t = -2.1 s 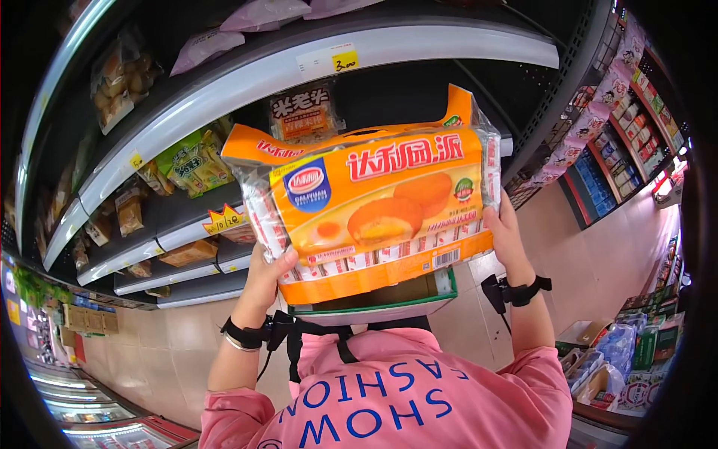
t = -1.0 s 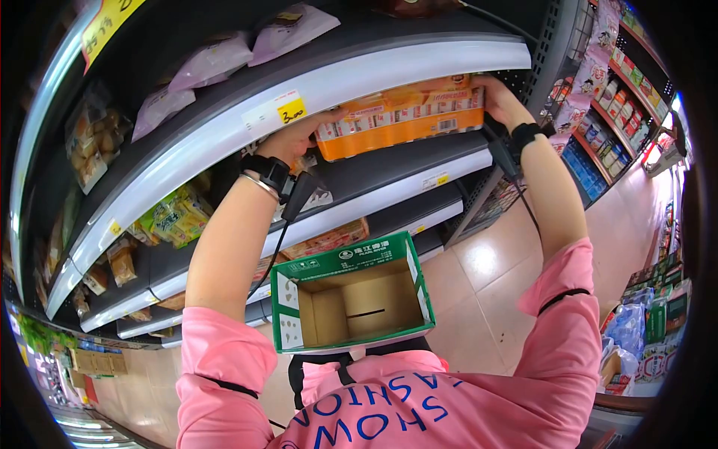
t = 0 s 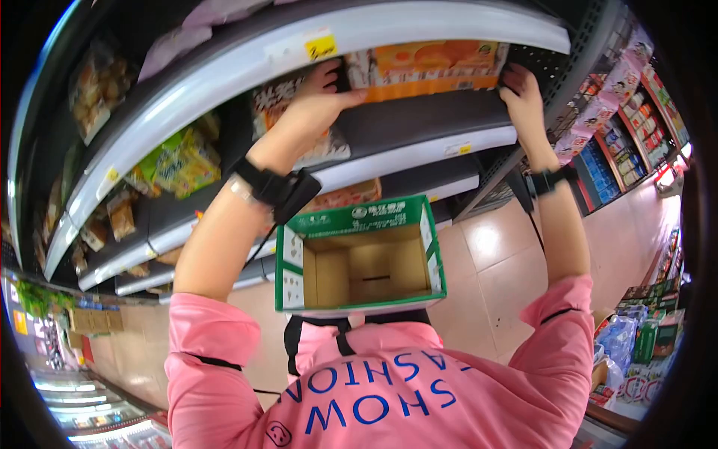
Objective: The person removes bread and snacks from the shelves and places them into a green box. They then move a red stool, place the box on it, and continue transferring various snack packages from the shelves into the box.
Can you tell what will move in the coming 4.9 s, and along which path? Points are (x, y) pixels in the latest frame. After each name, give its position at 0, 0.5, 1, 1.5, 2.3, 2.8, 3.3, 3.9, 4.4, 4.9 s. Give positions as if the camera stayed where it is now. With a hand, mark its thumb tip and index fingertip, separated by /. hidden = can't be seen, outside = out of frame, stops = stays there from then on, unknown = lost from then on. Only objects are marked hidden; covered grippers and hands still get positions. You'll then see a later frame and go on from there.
green cardboard box: (359, 258) (360, 261) (337, 267) (291, 276) (183, 341) (203, 323) (218, 357) (215, 368) (173, 375) (175, 367)
red plastic stool: hidden hidden hidden (254, 347) (380, 356) (394, 357) (390, 362) (351, 340) (284, 336) (263, 340)
left hand: (362, 97)/(337, 71) (313, 332)/(309, 312) (299, 346)/(291, 342) (244, 343)/(236, 340) (141, 378)/(137, 372) (150, 350)/(148, 343) (166, 380)/(166, 374) (180, 408)/(177, 402) (157, 415)/(153, 410) (159, 404)/(155, 399)
right hand: (501, 90)/(511, 68) (427, 265)/(421, 238) (393, 256)/(389, 225) (316, 253)/(318, 238) (397, 366)/(400, 365) (374, 390)/(382, 390) (373, 382)/(397, 380) (333, 355)/(347, 350) (265, 347)/(267, 346) (236, 349)/(234, 357)

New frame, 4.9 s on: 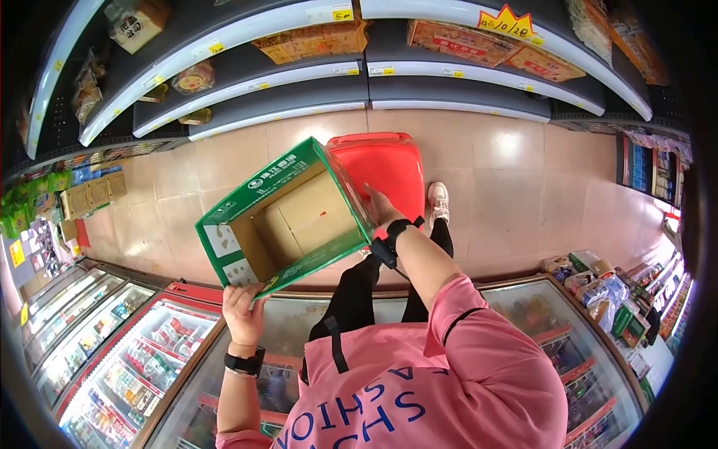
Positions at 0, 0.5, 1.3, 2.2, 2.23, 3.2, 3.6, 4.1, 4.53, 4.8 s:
green cardboard box: (286, 219) (367, 206) stops
red plastic stool: (381, 177) (375, 192) stops
golden breakfast pastry pack with red label: (544, 64) (544, 64) (544, 64) (544, 64) (544, 64) (546, 61) (551, 64) (551, 84) (543, 171) (518, 223)
left hand: (266, 294)/(261, 286) (341, 264)/(346, 249) (474, 228)/(471, 213) (509, 98)/(499, 91) (510, 94)/(500, 86) (497, 85)/(491, 73) (498, 85)/(489, 72) (541, 128)/(522, 81) (532, 199)/(512, 179) (411, 230)/(377, 233)
right hand: (365, 185)/(353, 196) (453, 187)/(446, 195) (588, 163)/(581, 159) (581, 90)/(585, 75) (581, 88)/(585, 72) (561, 72)/(563, 55) (567, 71)/(569, 58) (582, 107)/(582, 89) (569, 125)/(558, 81) (531, 186)/(537, 160)

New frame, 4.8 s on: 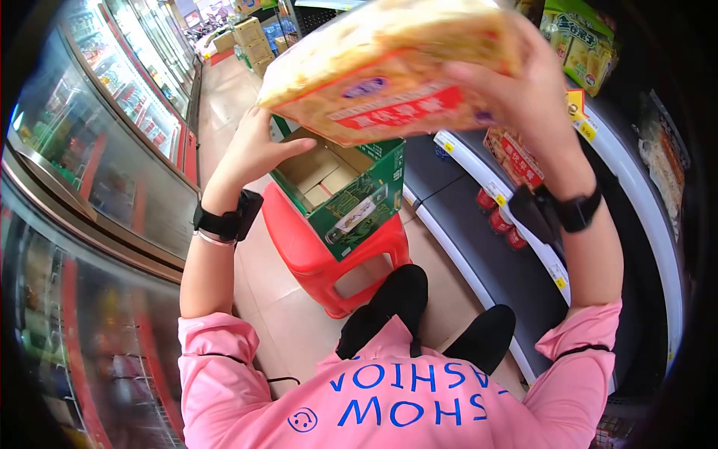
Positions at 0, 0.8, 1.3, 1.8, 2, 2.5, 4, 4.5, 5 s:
golden breakfast pastry pack with red label: (390, 73) (295, 107) (299, 137) (278, 104) stops
brown breakfast pastry pack with red label: (514, 155) (514, 155) (514, 155) (533, 158) (533, 158) (539, 160) (338, 88) (316, 108) (324, 148)
left hand: (310, 141)/(294, 100) (275, 146)/(255, 132) (277, 98)/(256, 84) (435, 77)/(422, 70) (487, 91)/(470, 81) (491, 116)/(472, 95) (317, 98)/(288, 58) (303, 117)/(262, 52) (297, 141)/(306, 110)
right hand: (453, 71)/(462, 21) (289, 92)/(272, 62) (308, 113)/(303, 84) (544, 150)/(565, 122) (556, 175)/(584, 153) (558, 178)/(575, 167) (367, 55)/(345, 1) (335, 84)/(309, 41) (328, 138)/(299, 105)

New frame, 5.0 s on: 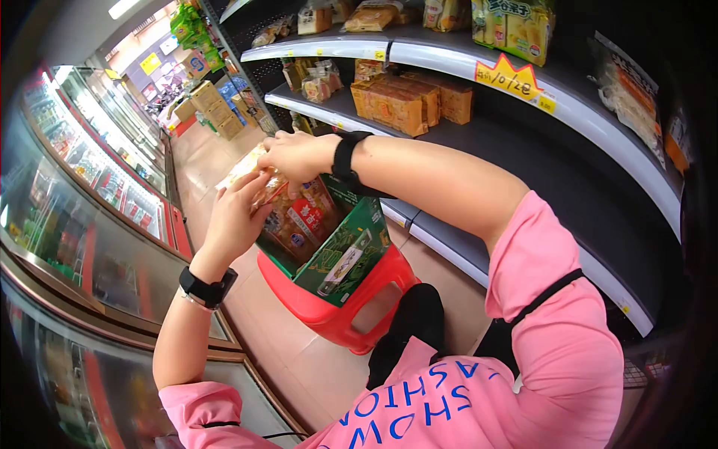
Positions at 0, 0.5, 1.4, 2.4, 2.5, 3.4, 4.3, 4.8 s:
brown breakfast pastry pack with red label: (294, 211) (301, 206) (276, 177) stops
yellow-orange sachima snack pack: (387, 108) (387, 108) (397, 103) (477, 141) (484, 143) (437, 102) (306, 215) (295, 230)
left hand: (269, 208)/(269, 177) (298, 177)/(285, 153) (391, 112)/(378, 105) (435, 136)/(433, 117) (446, 143)/(445, 123) (390, 151)/(390, 76) (291, 225)/(248, 158) (299, 237)/(264, 164)
right hand: (298, 196)/(263, 171) (364, 144)/(360, 122) (424, 106)/(420, 101) (513, 153)/(515, 132) (509, 158)/(515, 127) (487, 109)/(500, 27) (314, 220)/(259, 195) (297, 240)/(258, 217)

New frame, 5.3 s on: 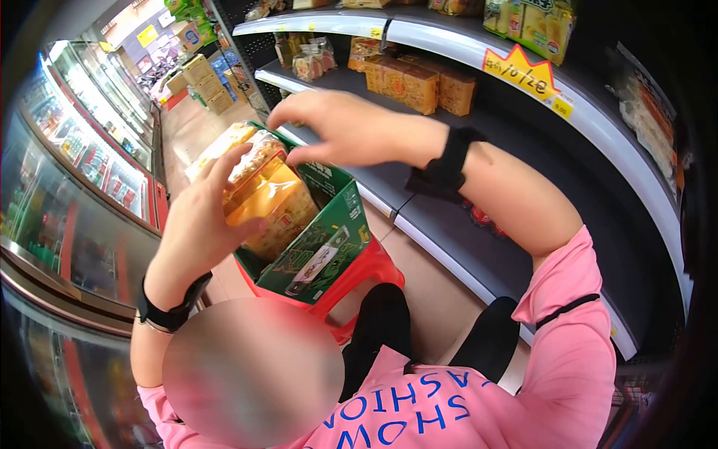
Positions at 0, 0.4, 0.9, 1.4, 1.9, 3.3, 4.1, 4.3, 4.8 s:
yellow-orange sachima snack pack: (401, 84) (401, 84) (405, 79) (395, 77) (416, 92) (393, 81) (351, 86) (348, 83) (328, 92)
left hand: (257, 222)/(249, 145) (395, 122)/(385, 91) (411, 91)/(412, 64) (418, 99)/(422, 75) (422, 98)/(417, 84) (299, 159)/(293, 62) (238, 210)/(227, 211) stops
right hand: (299, 160)/(280, 129) (436, 123)/(433, 110) (453, 92)/(448, 68) (421, 81)/(423, 72) (429, 108)/(442, 84) (456, 85)/(454, 20) (378, 40)/(388, 28) (374, 29)/(384, 26) (330, 33)/(350, 25)

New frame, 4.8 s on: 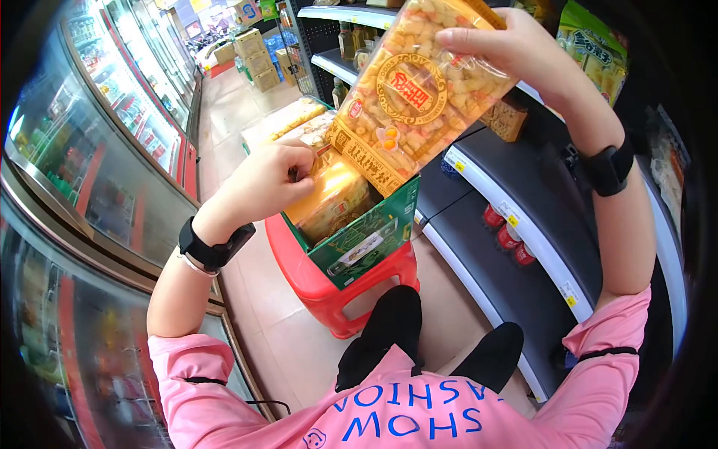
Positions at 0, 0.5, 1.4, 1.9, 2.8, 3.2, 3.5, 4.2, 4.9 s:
yellow-orange sachima snack pack: (417, 90) (361, 93) (339, 166) (333, 170) stops
yellow-orange sachima snack pack: (505, 118) (505, 118) (505, 118) (505, 118) (494, 116) (523, 145) (554, 193) (438, 73) (293, 104)
left hand: (304, 181)/(293, 178) (281, 166)/(278, 148) (300, 157)/(299, 119) (520, 132)/(489, 109) (485, 141)/(476, 124) (508, 149)/(485, 114) (546, 166)/(526, 145) (360, 13)/outside (226, 117)/(235, 115)
right hand: (451, 41)/(456, 38) (436, 13)/(411, 12) (411, 102)/(397, 131) (499, 122)/(497, 127) (500, 123)/(516, 102) (538, 165)/(549, 149) (589, 226)/(587, 201) (574, 84)/(535, 73) (310, 59)/(315, 79)

